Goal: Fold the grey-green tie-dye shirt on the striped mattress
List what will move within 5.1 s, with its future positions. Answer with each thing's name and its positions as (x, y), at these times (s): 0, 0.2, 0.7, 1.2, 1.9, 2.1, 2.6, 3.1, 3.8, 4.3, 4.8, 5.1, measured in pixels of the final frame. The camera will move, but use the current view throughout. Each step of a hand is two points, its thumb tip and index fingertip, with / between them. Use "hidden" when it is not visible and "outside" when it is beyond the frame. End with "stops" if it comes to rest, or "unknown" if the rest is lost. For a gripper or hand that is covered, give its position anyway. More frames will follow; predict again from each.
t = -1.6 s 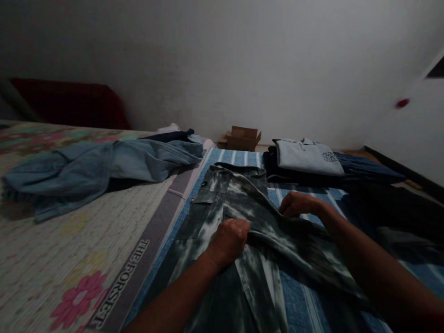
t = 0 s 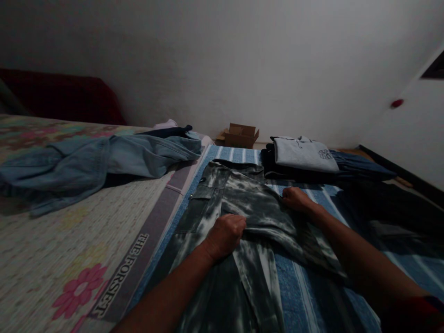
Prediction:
left hand: (240, 229)/(244, 232) (239, 228)/(244, 232) (240, 228)/(245, 232) (238, 229)/(245, 232) (241, 227)/(243, 233) (241, 227)/(242, 233) (240, 228)/(241, 234) (239, 228)/(243, 235) (240, 229)/(241, 236) (242, 230)/(244, 234) (252, 232)/(258, 234) (252, 234)/(254, 238)
right hand: (284, 202)/(285, 204) (286, 202)/(285, 204) (291, 206)/(289, 210) (293, 204)/(294, 207) (287, 201)/(291, 205) (284, 201)/(287, 203) (285, 198)/(288, 200) (285, 196)/(289, 199) (269, 187)/(274, 192) (278, 194)/(283, 200) (297, 205)/(301, 208) (297, 205)/(302, 208)

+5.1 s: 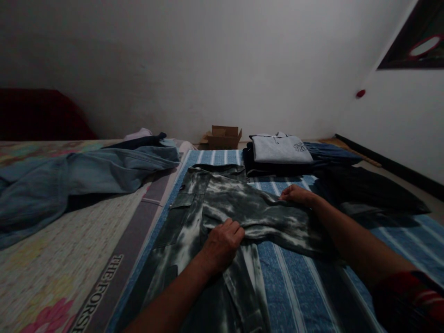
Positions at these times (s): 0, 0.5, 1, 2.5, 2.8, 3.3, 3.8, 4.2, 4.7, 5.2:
left hand: (236, 237)/(239, 241) (254, 237)/(256, 239) (264, 239)/(265, 240) (262, 237)/(261, 242) (260, 237)/(261, 243) (261, 237)/(261, 243) (261, 237)/(261, 242) (262, 239)/(262, 243) (273, 246)/(271, 248) (259, 235)/(259, 237)
right hand: (279, 201)/(283, 202) (279, 203)/(285, 204) (281, 203)/(286, 205) (299, 210)/(302, 213) (309, 202)/(314, 208) (343, 258)/(340, 246) (354, 261)/(343, 254) (302, 253)/(291, 247) (295, 251)/(289, 255) (299, 253)/(291, 257)

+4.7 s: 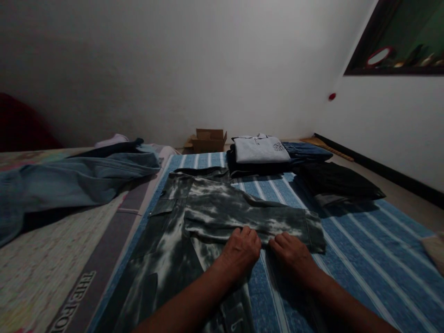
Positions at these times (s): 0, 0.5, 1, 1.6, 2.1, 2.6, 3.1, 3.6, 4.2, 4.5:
left hand: (256, 244)/(254, 247) (241, 235)/(242, 237) (212, 233)/(211, 233) (214, 238)/(211, 234) (215, 240)/(208, 235) (214, 240)/(207, 231) (214, 240)/(206, 227) (211, 238)/(203, 228) (211, 240)/(204, 230) (210, 247)/(204, 231)
right hand: (276, 246)/(271, 251) (280, 247)/(273, 252) (261, 209)/(263, 210) (258, 201)/(262, 203) (259, 201)/(264, 204) (245, 215)/(241, 210) (231, 247)/(234, 221) (219, 244)/(224, 219) (204, 224)/(203, 211) (200, 220)/(208, 204)

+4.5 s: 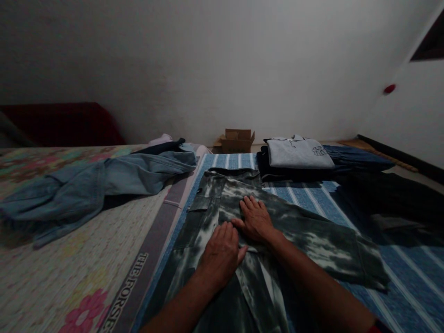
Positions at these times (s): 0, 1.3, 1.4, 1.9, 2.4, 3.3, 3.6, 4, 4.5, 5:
left hand: (242, 247)/(237, 230) (235, 224)/(237, 228) stops
right hand: (233, 218)/(240, 202) (237, 214)/(240, 202) (237, 216)/(240, 203) (240, 212)/(242, 206) (256, 184)/(258, 191) (260, 196)/(260, 198) unknown

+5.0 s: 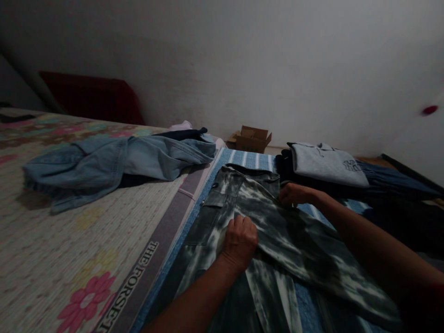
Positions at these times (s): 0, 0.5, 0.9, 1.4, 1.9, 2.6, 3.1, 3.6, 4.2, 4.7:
right hand: (286, 205)/(285, 207) (289, 206)/(288, 209) (290, 204)/(288, 208) (291, 211)/(288, 214) (291, 211)/(289, 215) (297, 202)/(293, 205) (292, 204)/(292, 206) (289, 203)/(293, 206) (296, 191)/(297, 194) (290, 195)/(291, 205)

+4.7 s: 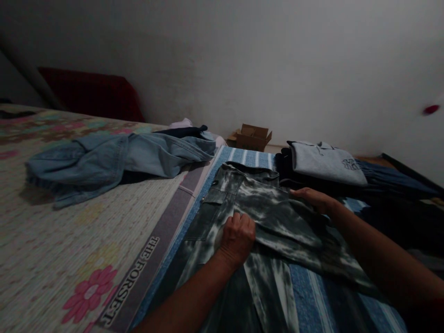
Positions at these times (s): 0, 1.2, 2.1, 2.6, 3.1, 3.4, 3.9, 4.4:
grey-green tie-dye shirt: (257, 240) (258, 240) (255, 242) (253, 233) (251, 233) (252, 232) (255, 240) (257, 246)
left hand: (246, 224)/(249, 231) (248, 237)/(252, 225) (260, 227)/(252, 230) (255, 214)/(267, 205) (274, 223)/(268, 202) unknown
right hand: (288, 193)/(290, 202) (284, 191)/(291, 198) (303, 203)/(309, 210) (303, 200)/(311, 205) (310, 204)/(319, 212) (330, 214)/(341, 229) (338, 269)/(337, 263) (359, 285)/(349, 289)

